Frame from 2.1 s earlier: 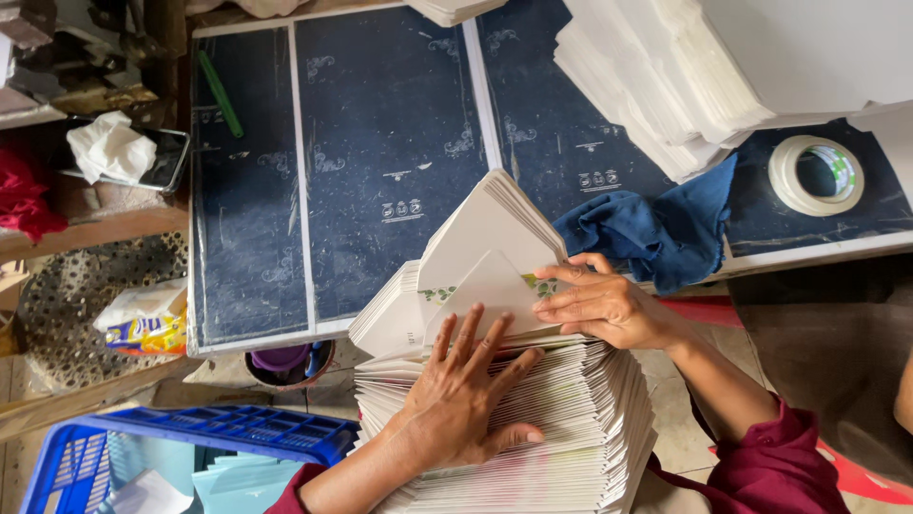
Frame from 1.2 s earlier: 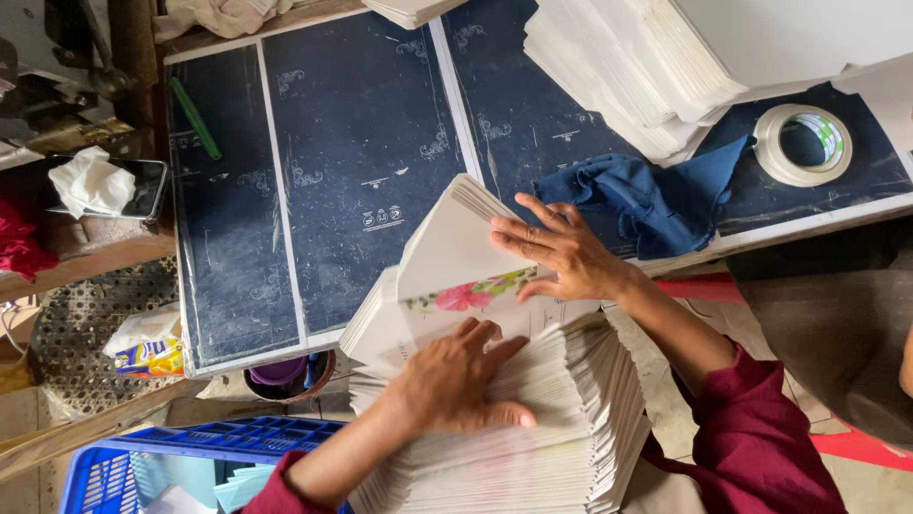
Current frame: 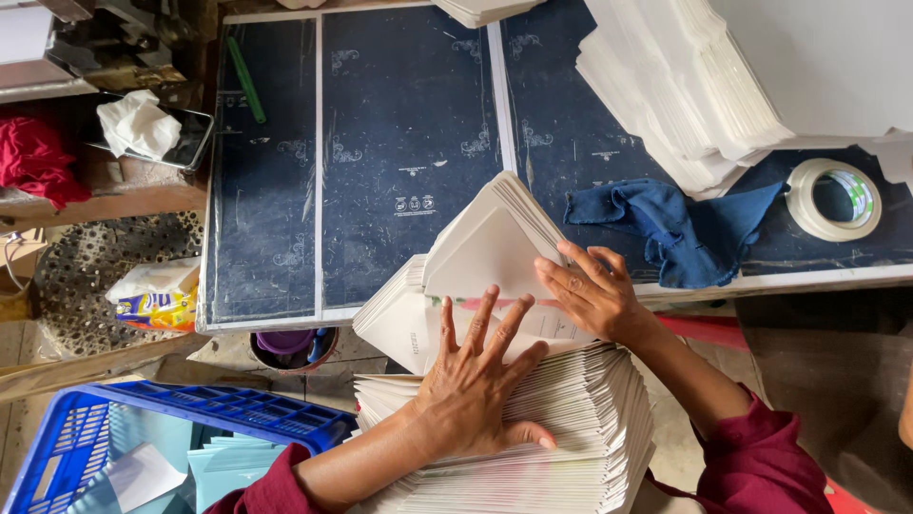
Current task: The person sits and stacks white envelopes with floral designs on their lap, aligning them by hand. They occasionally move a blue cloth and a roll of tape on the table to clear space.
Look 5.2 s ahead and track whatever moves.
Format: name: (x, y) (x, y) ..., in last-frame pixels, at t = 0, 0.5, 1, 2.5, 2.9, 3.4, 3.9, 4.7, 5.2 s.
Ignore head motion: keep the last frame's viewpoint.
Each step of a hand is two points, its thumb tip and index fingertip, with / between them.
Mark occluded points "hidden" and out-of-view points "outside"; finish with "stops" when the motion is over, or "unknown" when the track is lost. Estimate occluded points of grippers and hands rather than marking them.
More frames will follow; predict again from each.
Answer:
left hand: (556, 448)/(549, 345) (555, 441)/(515, 359) (554, 439)/(528, 351) (554, 439)/(527, 320) (555, 441)/(520, 347) (555, 437)/(524, 346) (555, 440)/(519, 355) (559, 434)/(521, 349) (553, 436)/(522, 347)
right hand: (544, 291)/(539, 273) (531, 299)/(525, 265) (542, 294)/(528, 289) (528, 303)/(527, 235) (545, 285)/(540, 243) (528, 292)/(523, 249) (539, 275)/(523, 239) (620, 266)/(606, 223) (552, 309)/(534, 291)

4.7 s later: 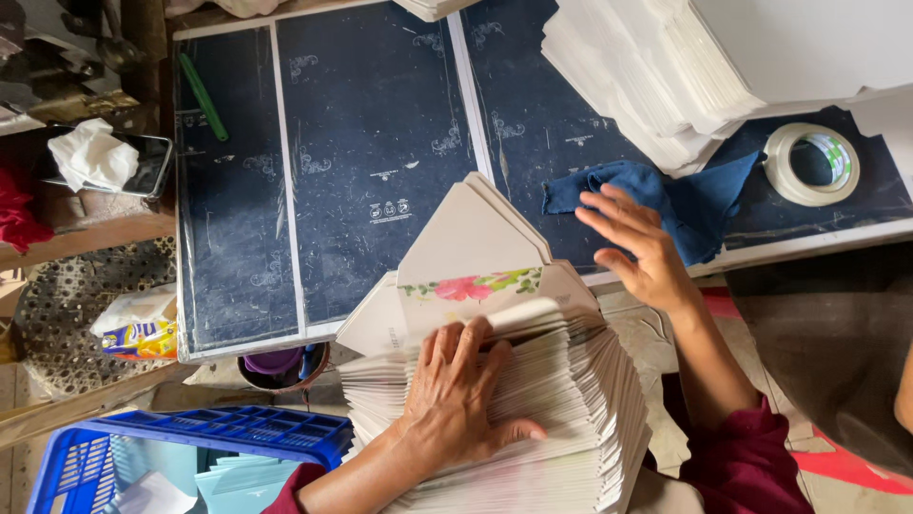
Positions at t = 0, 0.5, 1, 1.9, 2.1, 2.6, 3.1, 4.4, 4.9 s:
stack of white floral envelopes: (488, 385) (490, 392) (493, 396) (491, 406) (492, 378) (487, 360) (479, 333) (486, 348) (474, 348)
left hand: (547, 434)/(504, 349) (541, 436)/(506, 346) (546, 442)/(504, 360) (537, 444)/(507, 342) outside/(552, 396) (471, 437)/(477, 303) (454, 347)/(452, 251) (451, 377)/(445, 267) (438, 403)/(389, 288)
right hand: (597, 256)/(580, 213) (535, 302)/(514, 287) (561, 268)/(566, 214) (533, 320)/(517, 303) (546, 286)/(523, 253) (528, 365)/(480, 286) (458, 447)/(453, 298) (503, 384)/(478, 253) (517, 376)/(499, 290)

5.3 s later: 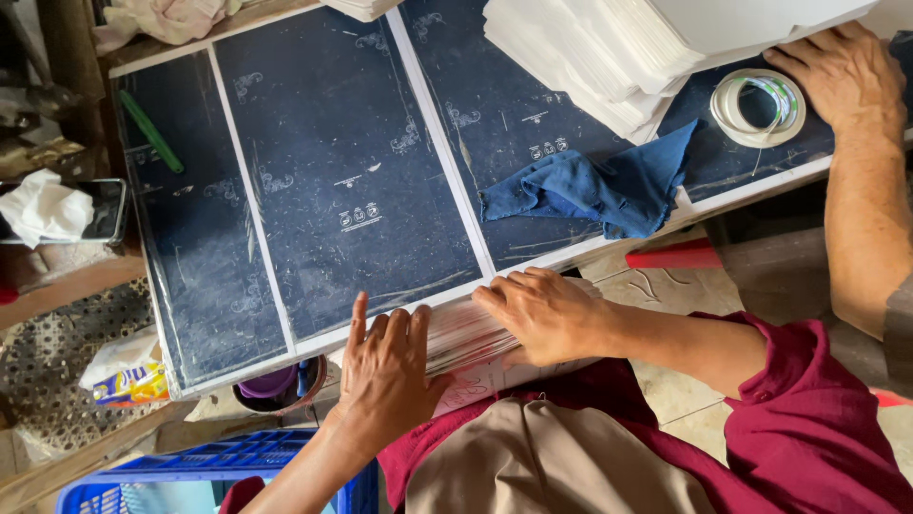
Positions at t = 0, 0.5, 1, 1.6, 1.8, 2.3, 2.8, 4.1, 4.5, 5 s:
stack of white floral envelopes: (464, 343) (357, 214) (368, 163) (361, 179) (355, 178) (350, 186) (296, 117) (236, 98) (227, 128) (227, 128)
flat green folding tool: (151, 131) (151, 131) (151, 131) (151, 131) (151, 131) (151, 131) (151, 131) (194, 273) (207, 464) (263, 410)
left hand: (455, 383)/(424, 308) (328, 261)/(252, 125) (399, 226)/(304, 77) (317, 260)/(203, 97) (283, 285)/(188, 144) (317, 250)/(188, 163) (198, 211)/(252, 153) (201, 314)/(178, 288) (179, 476)/(193, 462) (281, 408)/(264, 401)
right hand: (504, 370)/(483, 304) (394, 245)/(404, 129) unknown

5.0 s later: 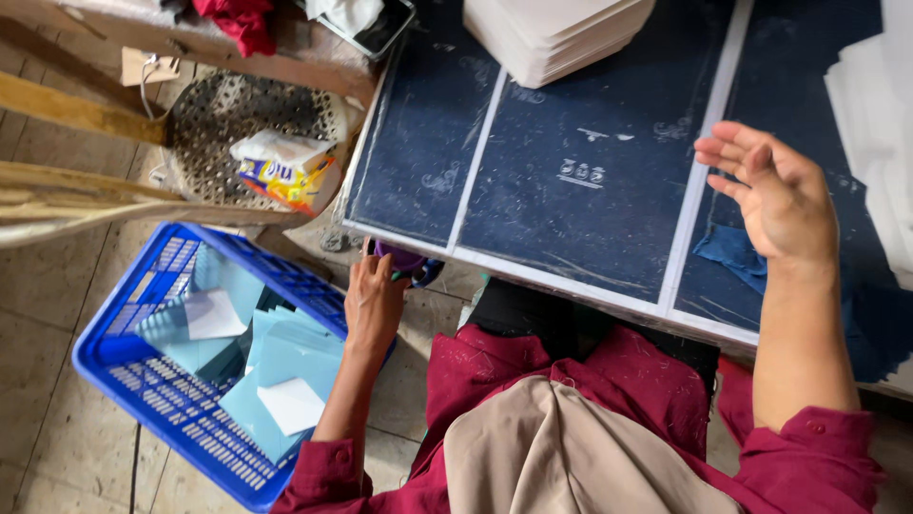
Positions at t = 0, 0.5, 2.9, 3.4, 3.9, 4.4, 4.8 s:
stack of white floral envelopes: hidden hidden (740, 394) (745, 262) (657, 309) stops
blue cloth: (778, 286) (843, 289) outside stops
left hand: (399, 279)/(391, 265) (500, 248)/(510, 222) (553, 366)/(555, 298) (549, 281)/(538, 249) (518, 319)/(510, 302) (418, 278)/(486, 228) (482, 245)/(570, 205)
right hand: (760, 146)/(719, 130) (798, 255)/(845, 237) outside (839, 178)/outside (718, 208)/(747, 186) (802, 297)/(844, 300) (730, 341)/(728, 335)

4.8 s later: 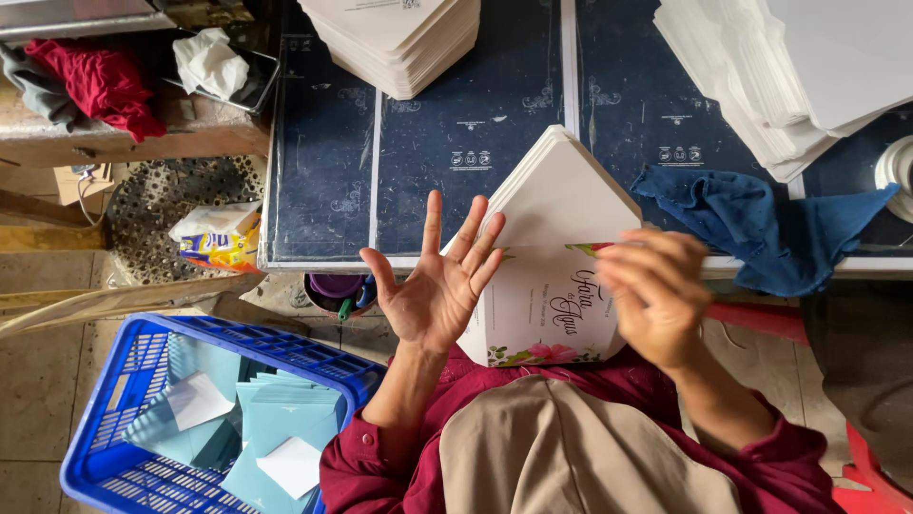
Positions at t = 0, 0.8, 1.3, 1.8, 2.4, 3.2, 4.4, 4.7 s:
stack of white floral envelopes: (545, 260) (561, 255) (555, 260) (560, 270) (559, 286) (562, 296) (564, 304) (559, 305)
left hand: (365, 248)/(436, 192) (538, 351)/(564, 330) (578, 382)/(578, 329) (564, 372)/(589, 338) (543, 415)/(557, 352) (565, 432)/(580, 329) (545, 443)/(583, 361) (564, 443)/(576, 345)
right hand: (602, 269)/(600, 265) (683, 242)/(720, 209) (609, 324)/(592, 275) (624, 266)/(618, 213) (624, 301)/(607, 270) (594, 255)/(595, 221) (617, 294)/(600, 257) (583, 292)/(574, 260)

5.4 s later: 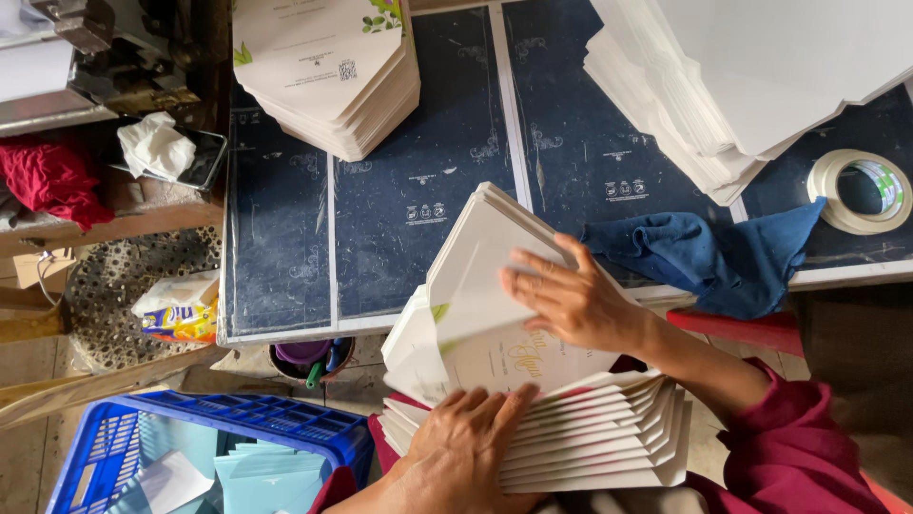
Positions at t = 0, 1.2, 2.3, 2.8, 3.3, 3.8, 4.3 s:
stack of white floral envelopes: (521, 354) (534, 354) (533, 360) (542, 363) (558, 353) (532, 362) (531, 355)
blue cloth: (710, 257) (710, 257) (710, 257) (710, 257) (710, 257) (731, 244) (729, 249)
left hand: (547, 491)/(536, 387) (530, 421)/(536, 391) (516, 442)/(539, 396) (530, 431)/(549, 371) (510, 398)/(552, 371) (524, 468)/(549, 398) (558, 506)/(556, 393)
right hand: (519, 323)/(504, 284) (537, 300)/(534, 289) (566, 310)/(548, 258) (559, 336)/(545, 328) (632, 252)/(647, 237) (654, 241)/(686, 224) (620, 353)/(555, 321)

